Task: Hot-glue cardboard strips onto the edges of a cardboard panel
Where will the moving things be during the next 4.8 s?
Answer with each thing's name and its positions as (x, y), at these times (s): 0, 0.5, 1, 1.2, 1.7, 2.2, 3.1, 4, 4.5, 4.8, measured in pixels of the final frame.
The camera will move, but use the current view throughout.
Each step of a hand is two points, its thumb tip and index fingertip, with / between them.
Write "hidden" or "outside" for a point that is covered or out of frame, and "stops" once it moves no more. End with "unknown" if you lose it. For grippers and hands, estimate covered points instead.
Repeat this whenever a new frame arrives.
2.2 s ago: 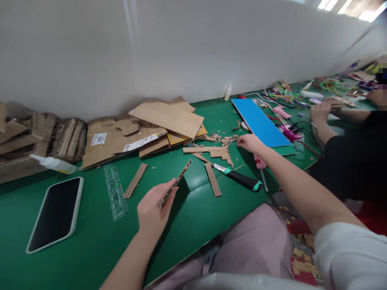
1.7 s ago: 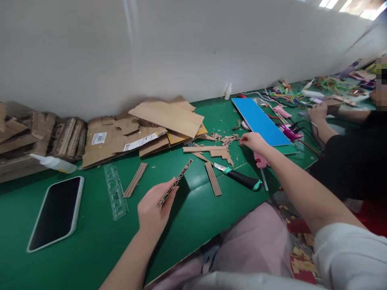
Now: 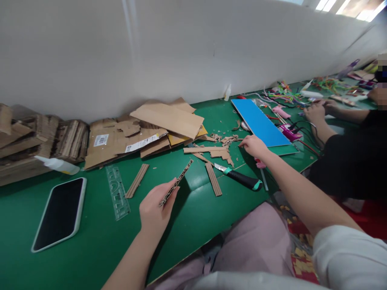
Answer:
pink hot glue gun: (261, 163) (261, 163) (261, 163) (261, 163) (273, 156) (288, 160) (266, 146) (274, 145) (273, 151) (254, 167)
right hand: (246, 144)/(240, 147) (245, 159)/(234, 159) (271, 177)/(263, 165) (272, 164)/(264, 154) (268, 163)/(265, 158) (290, 163)/(271, 167) (258, 147)/(265, 157) (267, 144)/(266, 154) (277, 155)/(261, 166) (239, 189)/(234, 178)

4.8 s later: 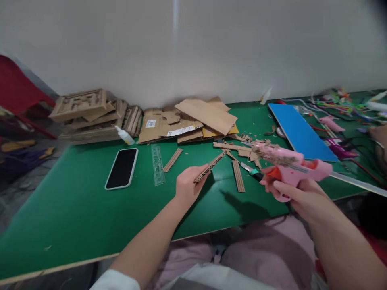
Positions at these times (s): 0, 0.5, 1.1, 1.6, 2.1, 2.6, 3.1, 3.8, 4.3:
corrugated cardboard panel: (210, 167) (193, 159) (194, 156) (197, 157) stops
pink hot glue gun: (290, 166) (236, 161) (241, 183) (238, 184) (234, 184) (234, 183) (236, 180) (241, 178) (243, 176)
left hand: (207, 174)/(209, 168) (192, 166)/(194, 158) (190, 166)/(193, 154) (191, 167)/(193, 155) stops
right hand: (270, 183)/(265, 174) (226, 182)/(224, 169) (230, 194)/(228, 189) (228, 197)/(229, 196) (226, 196)/(228, 198) (227, 194)/(231, 198) (228, 191)/(232, 195) (230, 189)/(240, 198) (231, 188)/(240, 195)

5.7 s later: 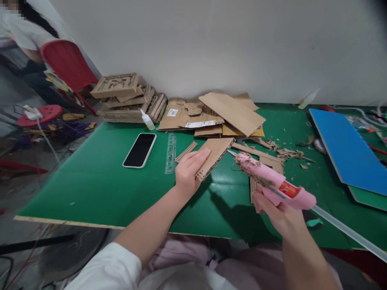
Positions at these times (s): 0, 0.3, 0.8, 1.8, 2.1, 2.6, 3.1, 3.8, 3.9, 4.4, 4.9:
pink hot glue gun: (275, 184) (276, 182) (279, 179) (285, 173) (286, 171) (279, 194) (262, 199) (259, 198) (259, 198) (262, 196) (269, 192)

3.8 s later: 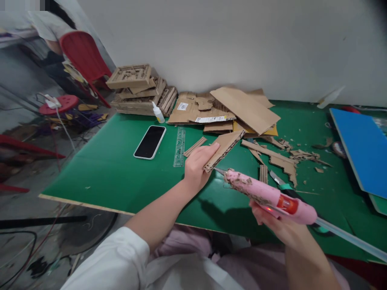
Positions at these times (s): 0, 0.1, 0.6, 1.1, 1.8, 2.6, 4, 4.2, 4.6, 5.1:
pink hot glue gun: (271, 198) (271, 197) (275, 196) (283, 192) (287, 191) (294, 188) (311, 182) (311, 182) (297, 178) (310, 206)
left hand: (215, 158)/(221, 146) (215, 157)/(221, 146) (215, 159)/(221, 146) (216, 159)/(222, 147) (217, 160)/(222, 148) (218, 160)/(223, 148) (221, 164)/(226, 151) (220, 164)/(226, 150) (219, 163)/(223, 150) (218, 162)/(222, 147)
right hand: (248, 208)/(250, 208) (249, 208)/(251, 209) (252, 204)/(260, 211) (256, 199)/(262, 207) (260, 197)/(268, 210) (265, 193)/(270, 207) (279, 186)/(271, 184) (278, 188)/(269, 180) (271, 184)/(267, 182) (273, 207)/(273, 202)

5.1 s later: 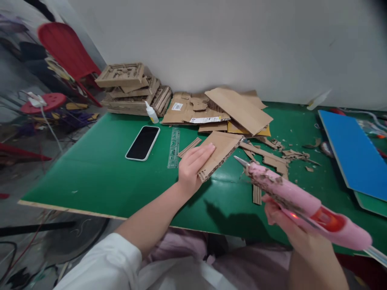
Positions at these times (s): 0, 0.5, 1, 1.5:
pink hot glue gun: (301, 205) (286, 205) (284, 205) (279, 207)
right hand: (266, 208)/(266, 203) (261, 208)/(259, 203) (261, 208)/(261, 201) (259, 213)/(260, 204)

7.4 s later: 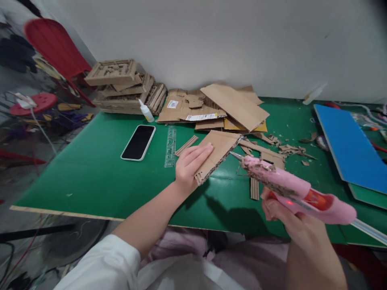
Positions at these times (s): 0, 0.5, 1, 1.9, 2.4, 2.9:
corrugated cardboard panel: (215, 155) (213, 157) (207, 148) (210, 150) (209, 148) (202, 137)
pink hot glue gun: (295, 193) (311, 164) (375, 182) (375, 197) (376, 206) (376, 206)
narrow cardboard strip: (255, 186) (255, 186) (255, 186) (255, 186) (255, 186) (250, 165)
left hand: (209, 163)/(212, 148) (209, 163)/(214, 151) (205, 157)/(206, 152) (208, 157)/(207, 152) (208, 156)/(204, 151) (203, 142)/(198, 140)
right hand: (263, 199)/(260, 200) (283, 172)/(279, 171) (357, 191)/(352, 182) unknown

